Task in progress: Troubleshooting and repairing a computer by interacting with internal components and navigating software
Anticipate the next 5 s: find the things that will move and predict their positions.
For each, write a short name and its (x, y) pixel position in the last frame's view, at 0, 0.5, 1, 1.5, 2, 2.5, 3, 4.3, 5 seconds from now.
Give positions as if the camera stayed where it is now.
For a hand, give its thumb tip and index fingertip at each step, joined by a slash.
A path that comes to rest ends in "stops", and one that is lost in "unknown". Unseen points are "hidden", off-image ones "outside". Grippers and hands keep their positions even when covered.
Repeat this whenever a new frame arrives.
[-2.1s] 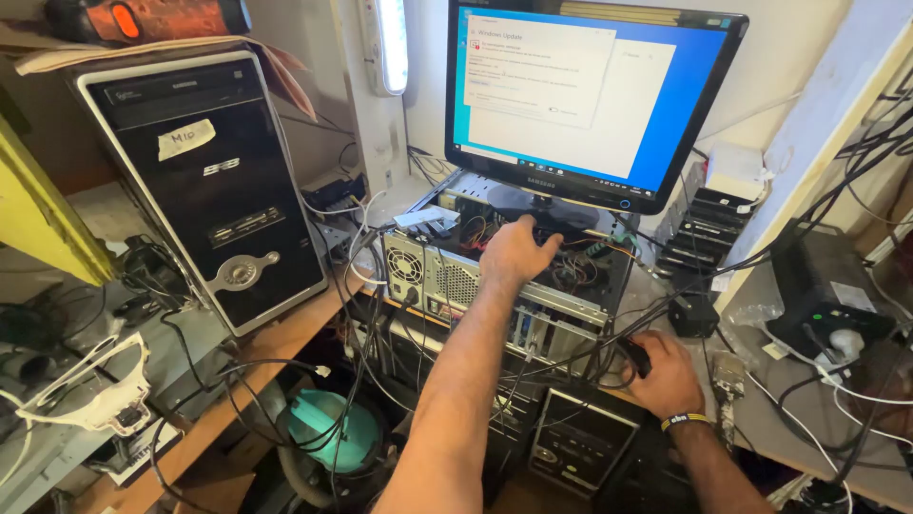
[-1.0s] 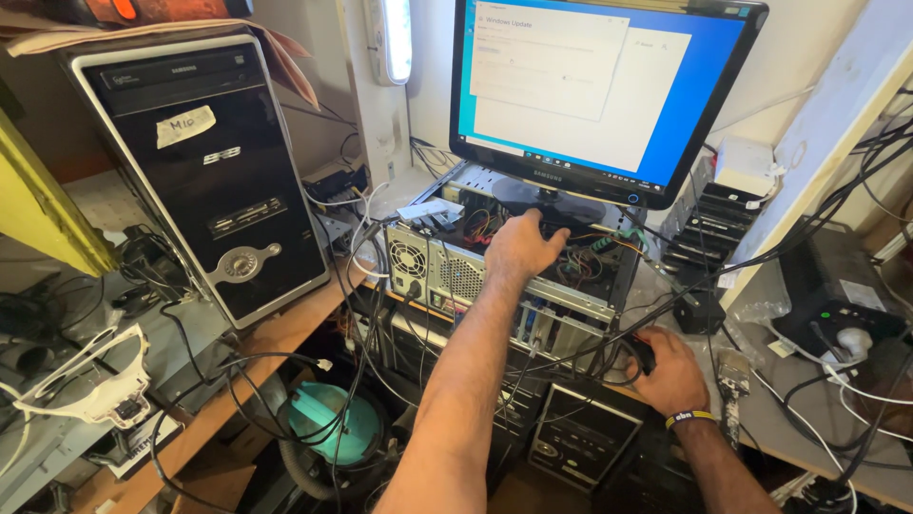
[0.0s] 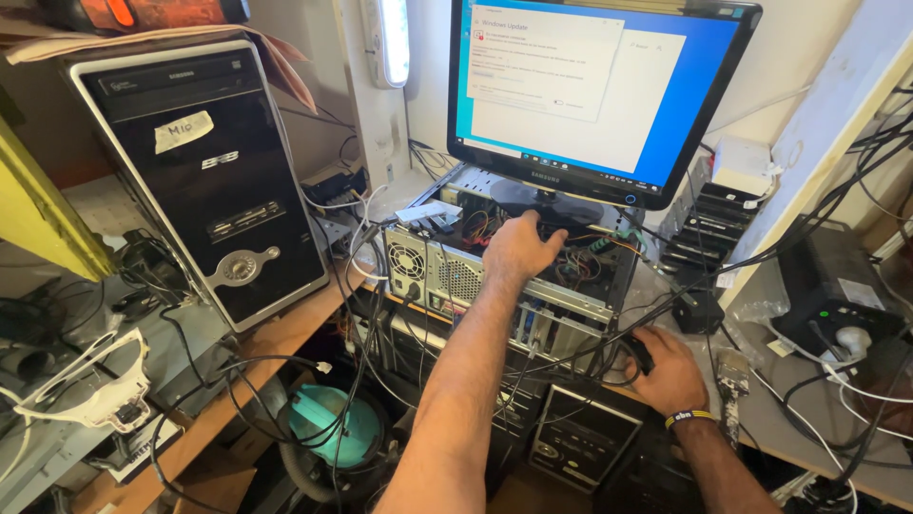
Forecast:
black computer mouse: (641, 356) (640, 354) (637, 354) (635, 354) (640, 353) (639, 354) (633, 352) (676, 375) (676, 375)
left hand: (563, 236)/(536, 222) (562, 234)/(536, 221) (563, 236)/(535, 223) (560, 236)/(533, 223) (565, 232)/(534, 230) (564, 237)/(540, 226) (554, 212)/(545, 179) outside outside
right hand: (624, 361)/(635, 325) (626, 365)/(642, 325) (616, 362)/(637, 326) (616, 364)/(636, 326) (629, 361)/(635, 330) (628, 361)/(638, 328) (617, 357)/(636, 326) outside outside

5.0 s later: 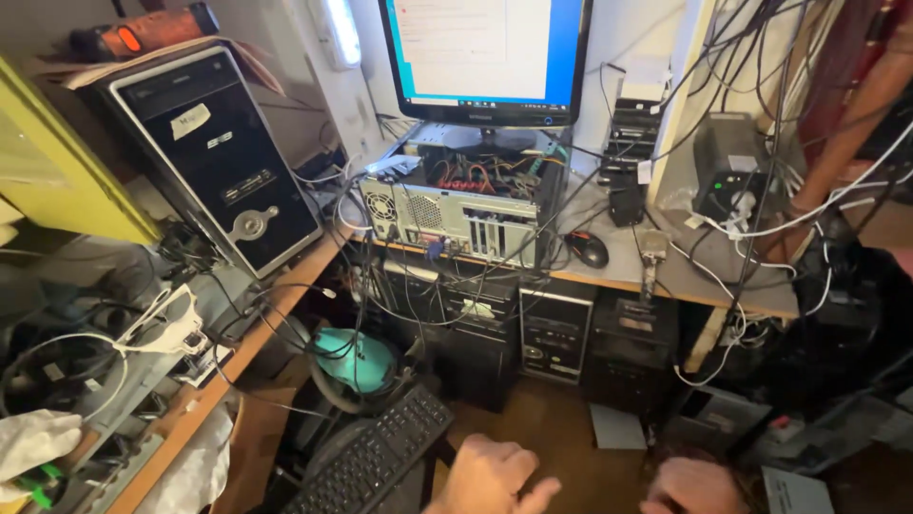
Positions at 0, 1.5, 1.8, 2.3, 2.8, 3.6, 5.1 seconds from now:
left hand: (554, 482)/(517, 479) (567, 464)/(558, 450) (527, 418)/(521, 394) (485, 212)/(479, 200) (495, 157)/(486, 158) (495, 158)/(485, 166) (492, 158)/(483, 170)
right hand: (639, 495)/(661, 511) (668, 481)/(666, 467) (603, 284)/(609, 264) (577, 261)/(583, 233) (582, 264)/(582, 237) (591, 256)/(590, 236) (589, 254)/(587, 235)

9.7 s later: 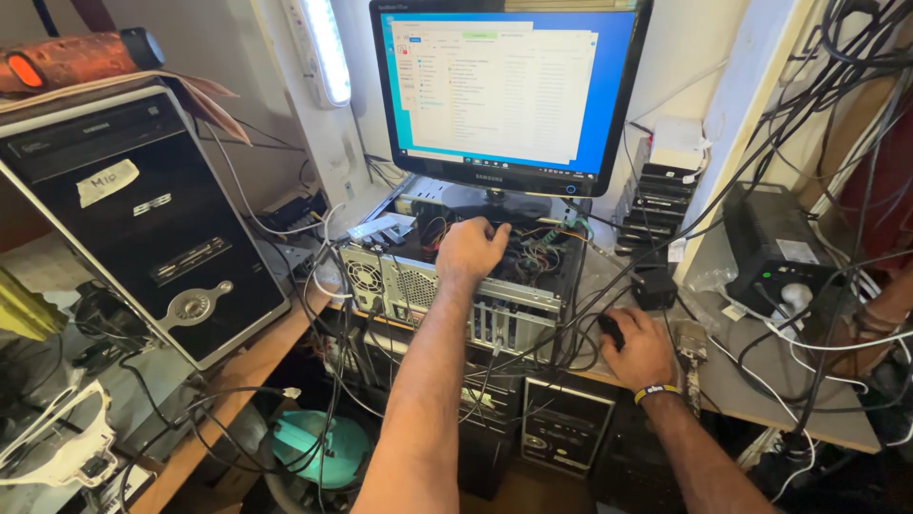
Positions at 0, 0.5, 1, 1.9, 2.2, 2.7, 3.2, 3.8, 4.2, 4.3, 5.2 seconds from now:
right hand: (604, 337)/(608, 309) (603, 337)/(604, 312) (609, 339)/(615, 310) (610, 342)/(622, 316) (611, 341)/(623, 315) (607, 342)/(615, 311) (612, 342)/(626, 317) (610, 340)/(618, 311) stops

